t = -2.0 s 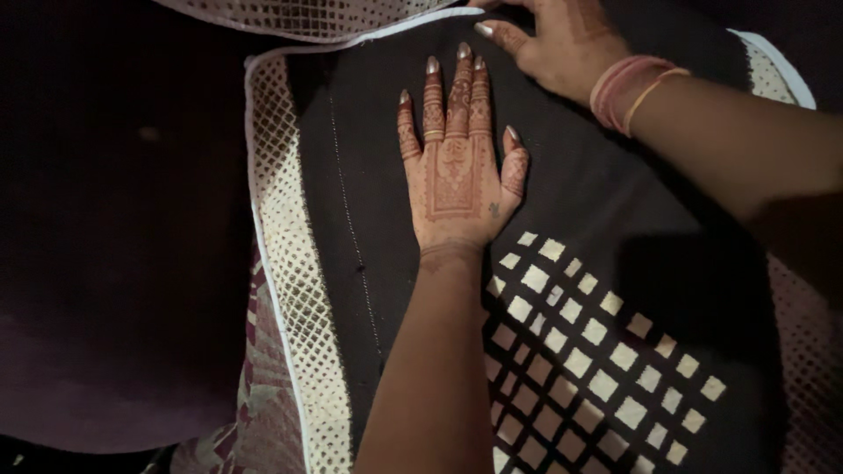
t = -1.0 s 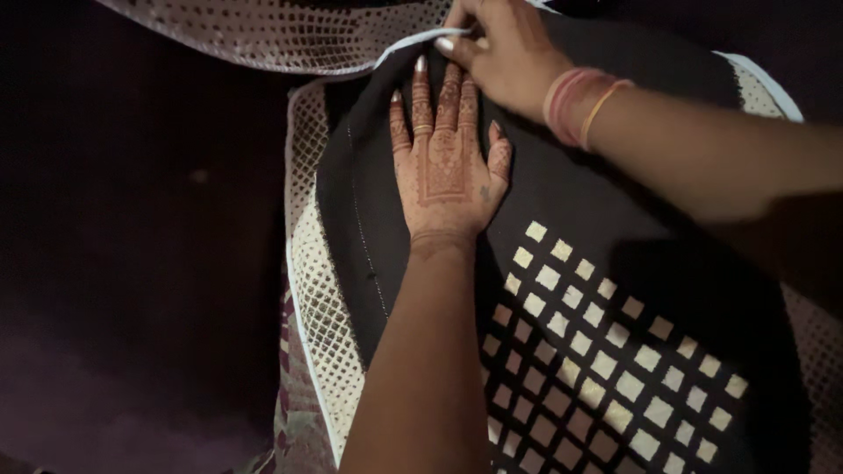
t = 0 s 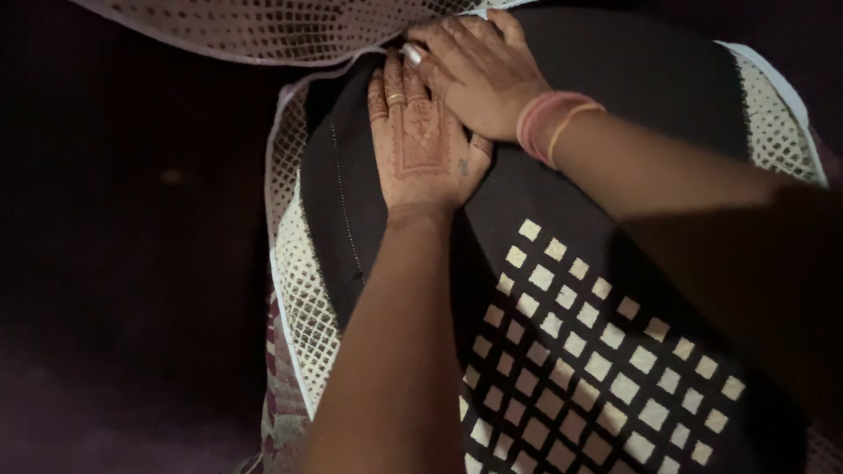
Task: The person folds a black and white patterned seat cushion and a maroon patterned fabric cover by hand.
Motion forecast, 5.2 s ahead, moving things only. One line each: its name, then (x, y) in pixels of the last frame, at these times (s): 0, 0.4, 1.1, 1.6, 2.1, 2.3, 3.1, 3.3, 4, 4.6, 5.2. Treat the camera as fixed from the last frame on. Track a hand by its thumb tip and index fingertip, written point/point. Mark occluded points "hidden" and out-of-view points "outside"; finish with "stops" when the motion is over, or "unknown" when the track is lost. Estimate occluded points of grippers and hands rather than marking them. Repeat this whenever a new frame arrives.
black seat cover with white diamond pattern and border: (551, 296) (547, 271) (567, 283) (532, 291) (514, 305) (510, 296) (513, 258) (512, 254) (509, 222) (510, 233) (501, 242)
left hand: (486, 115)/(432, 50) (449, 110)/(386, 56) (445, 120)/(386, 90) (369, 117)/(341, 132) (369, 182)/(320, 167) (370, 193)/(319, 182) (506, 273)/(504, 225) (507, 269)/(510, 224) (507, 265)/(502, 222) (511, 250)/(503, 209) (534, 254)/(509, 213)
right hand: (421, 65)/(414, 30) (396, 106)/(369, 57) (387, 107)/(385, 66) (448, 111)/(464, 48) (547, 138)/(599, 92) (585, 151)/(641, 112) (531, 261)/(518, 214) (529, 258)/(515, 211) (524, 279)/(514, 230) (517, 247)/(521, 207) (635, 240)/(660, 206)

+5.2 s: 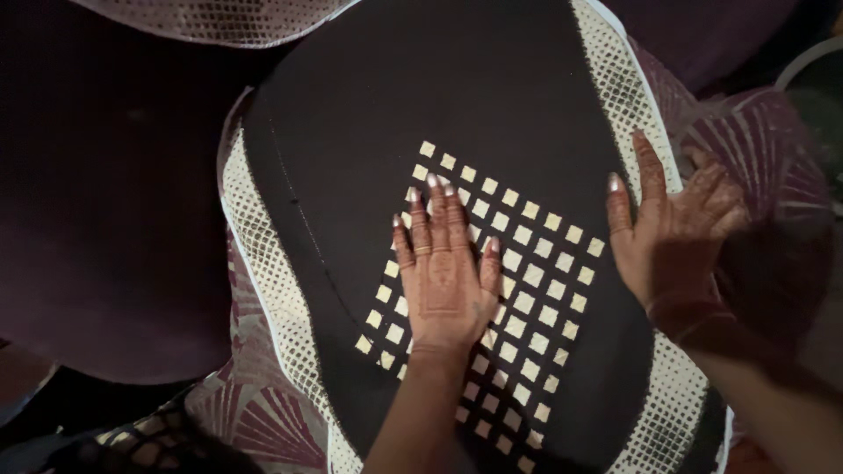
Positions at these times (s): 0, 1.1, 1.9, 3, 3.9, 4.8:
black seat cover with white diamond pattern and border: (450, 217) (438, 218) (467, 187) (559, 108) (571, 121) (510, 147)
left hand: (494, 238)/(455, 184) (540, 213)/(523, 157) (512, 209)/(501, 155) (441, 272)/(425, 215) (386, 254)/(367, 238) (570, 275)/(549, 213)
right hand: (613, 183)/(643, 131) (506, 138)/(530, 77) (601, 153)/(627, 87) (477, 314)/(454, 253) (481, 260)/(464, 202) (591, 243)/(622, 190)

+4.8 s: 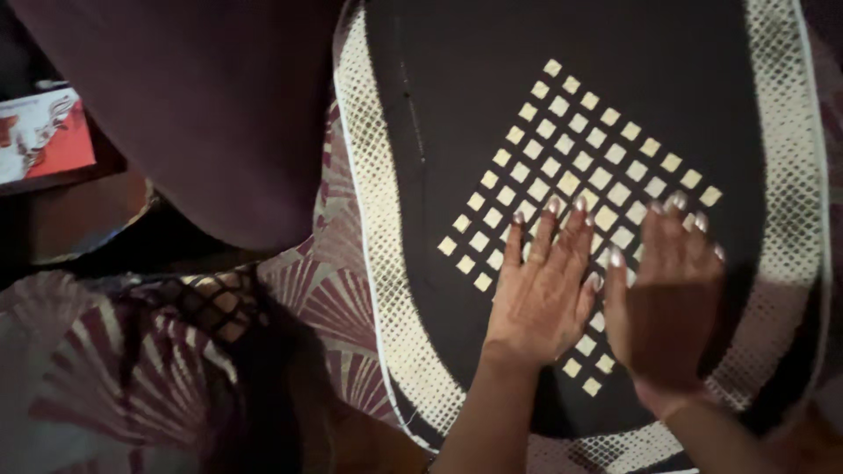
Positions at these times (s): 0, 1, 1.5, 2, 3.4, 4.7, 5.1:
black seat cover with white diamond pattern and border: (566, 142) (528, 140) (606, 199) stops
maroon and grey fan-patterned cushion: (92, 388) (92, 388) (92, 388) outside outside (497, 90) (511, 67)
left hand: (593, 281)/(588, 216) (519, 266)/(496, 208) (351, 331)/(342, 280) outside outside (564, 56)/outside (472, 97)/outside
right hand: (619, 257)/(664, 213) (655, 217)/(702, 170) (428, 221)/(456, 173) outside (193, 421)/(235, 300) outside (581, 12)/outside

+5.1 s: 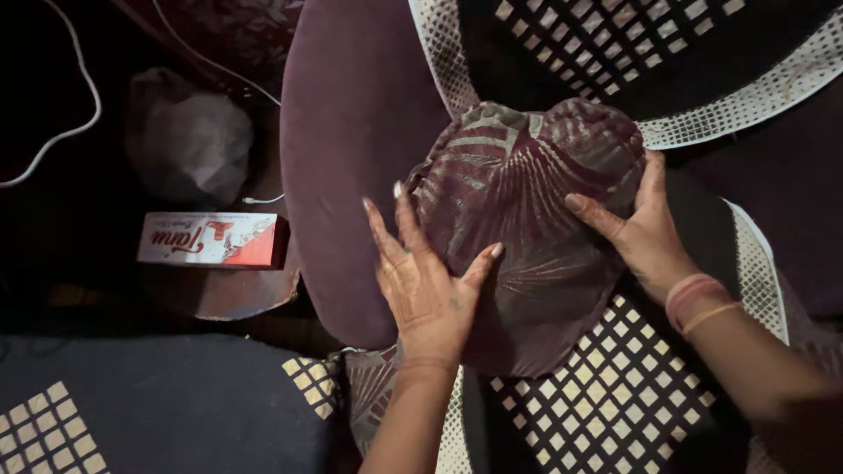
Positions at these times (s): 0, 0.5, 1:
maroon and grey fan-patterned cushion: (527, 230) (542, 230) (555, 134)
left hand: (501, 246)/(401, 188) (493, 246)/(447, 184) (478, 160)/(450, 79)
right hand: (568, 206)/(624, 135) (567, 223)/(662, 163) (575, 141)/(694, 65)

